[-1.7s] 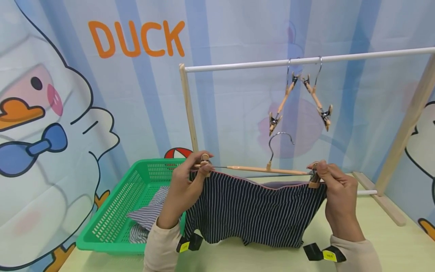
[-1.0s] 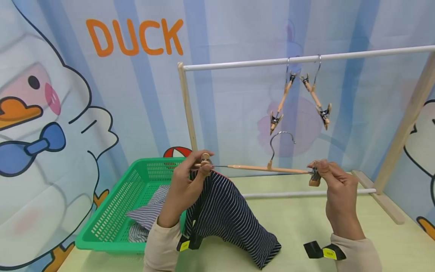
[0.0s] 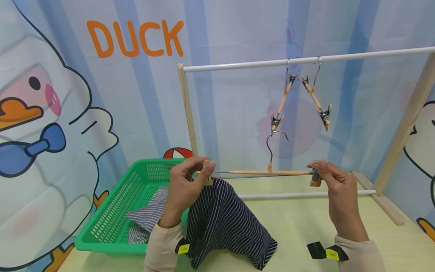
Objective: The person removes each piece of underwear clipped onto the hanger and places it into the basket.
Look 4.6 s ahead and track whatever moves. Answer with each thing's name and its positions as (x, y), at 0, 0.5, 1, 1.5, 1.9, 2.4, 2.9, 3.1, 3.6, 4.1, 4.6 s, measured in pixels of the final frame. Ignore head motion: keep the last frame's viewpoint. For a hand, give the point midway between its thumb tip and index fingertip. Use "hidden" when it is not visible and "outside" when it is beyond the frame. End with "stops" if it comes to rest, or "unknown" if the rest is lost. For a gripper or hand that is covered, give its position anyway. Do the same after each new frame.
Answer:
wooden clip hanger: (270, 172) (270, 173) (271, 173) (270, 171) (268, 169) (268, 169) (265, 163) (261, 159) (249, 152) (238, 147) (229, 137)
navy striped underwear: (226, 224) (226, 225) (226, 228) (238, 252) stops
left hand: (213, 164) (214, 164) (213, 163) (213, 162) (212, 162) (209, 163) (207, 162) (203, 161) (192, 156) (186, 154) (183, 147)
right hand: (304, 166) (305, 166) (306, 163) (305, 162) (305, 160) (305, 158) (316, 151) (324, 150) (327, 152) (319, 153) (307, 151)

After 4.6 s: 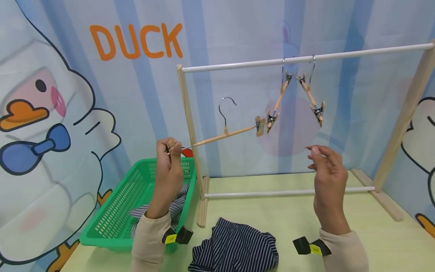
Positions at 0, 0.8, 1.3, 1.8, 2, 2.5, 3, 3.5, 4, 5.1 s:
wooden clip hanger: (226, 135) (218, 110) (218, 96) (213, 89) (216, 92) (225, 99) (227, 99) (225, 99) (230, 97) (230, 97)
left hand: (182, 145) (175, 123) (179, 107) (178, 98) (182, 99) (192, 104) (193, 104) (193, 107) (192, 111) (196, 140)
right hand: (303, 147) (293, 156) (287, 157) (283, 160) (282, 161) (281, 163) (279, 165) stops

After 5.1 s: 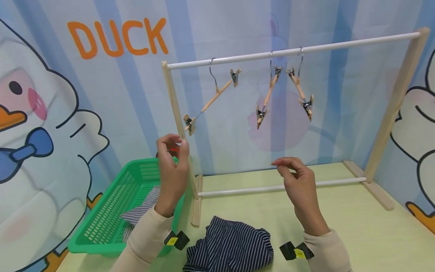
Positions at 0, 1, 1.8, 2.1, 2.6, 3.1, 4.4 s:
left hand: (185, 139) (199, 162) (207, 166) (210, 167) (213, 171) (218, 175) (234, 195)

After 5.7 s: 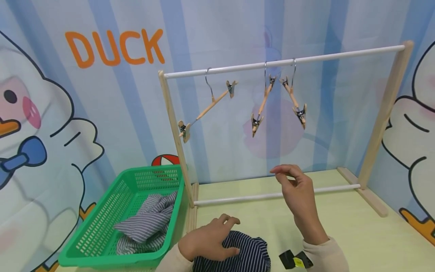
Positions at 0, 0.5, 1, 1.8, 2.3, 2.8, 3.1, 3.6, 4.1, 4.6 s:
navy striped underwear: (240, 255) (240, 255) (243, 255) (242, 256) (241, 255) (242, 255) (248, 256) (247, 251) (245, 243) (233, 235)
left hand: (238, 229) (238, 237) (237, 244) (237, 248) (233, 246) (234, 245) (238, 247) (239, 237) (239, 226) (235, 218)
right hand: (269, 169) (269, 169) (268, 170) (257, 175) (254, 176) (251, 178) (250, 178) (243, 186) (242, 189) (238, 196)

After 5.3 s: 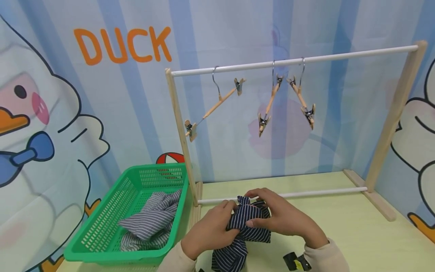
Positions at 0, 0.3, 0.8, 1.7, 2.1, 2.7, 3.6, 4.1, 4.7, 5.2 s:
navy striped underwear: (242, 230) (240, 229) (241, 226) (236, 219) (234, 214) (233, 210) (228, 203) (226, 200) (224, 198) (223, 197)
left hand: (237, 213) (237, 211) (236, 207) (230, 200) (228, 198) (227, 193) (222, 189) (220, 187) (218, 186) (216, 185)
right hand: (243, 203) (243, 204) (243, 203) (242, 199) (244, 197) (243, 191) (239, 185) (236, 183) stops

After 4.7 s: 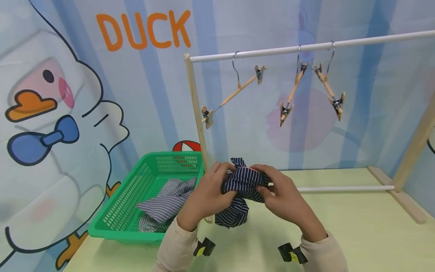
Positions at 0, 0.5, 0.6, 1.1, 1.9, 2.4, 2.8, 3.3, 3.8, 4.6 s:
navy striped underwear: (239, 189) (238, 188) (238, 188) (235, 186) (232, 183) (230, 182) (227, 182) (224, 181) (220, 180) (213, 179)
left hand: (233, 177) (232, 176) (231, 176) (228, 174) (224, 170) (221, 169) (218, 169) (215, 168) (210, 167) (203, 164)
right hand: (251, 174) (249, 174) (249, 174) (246, 173) (245, 172) (244, 171) (245, 170) (245, 171) (244, 171) (240, 174)

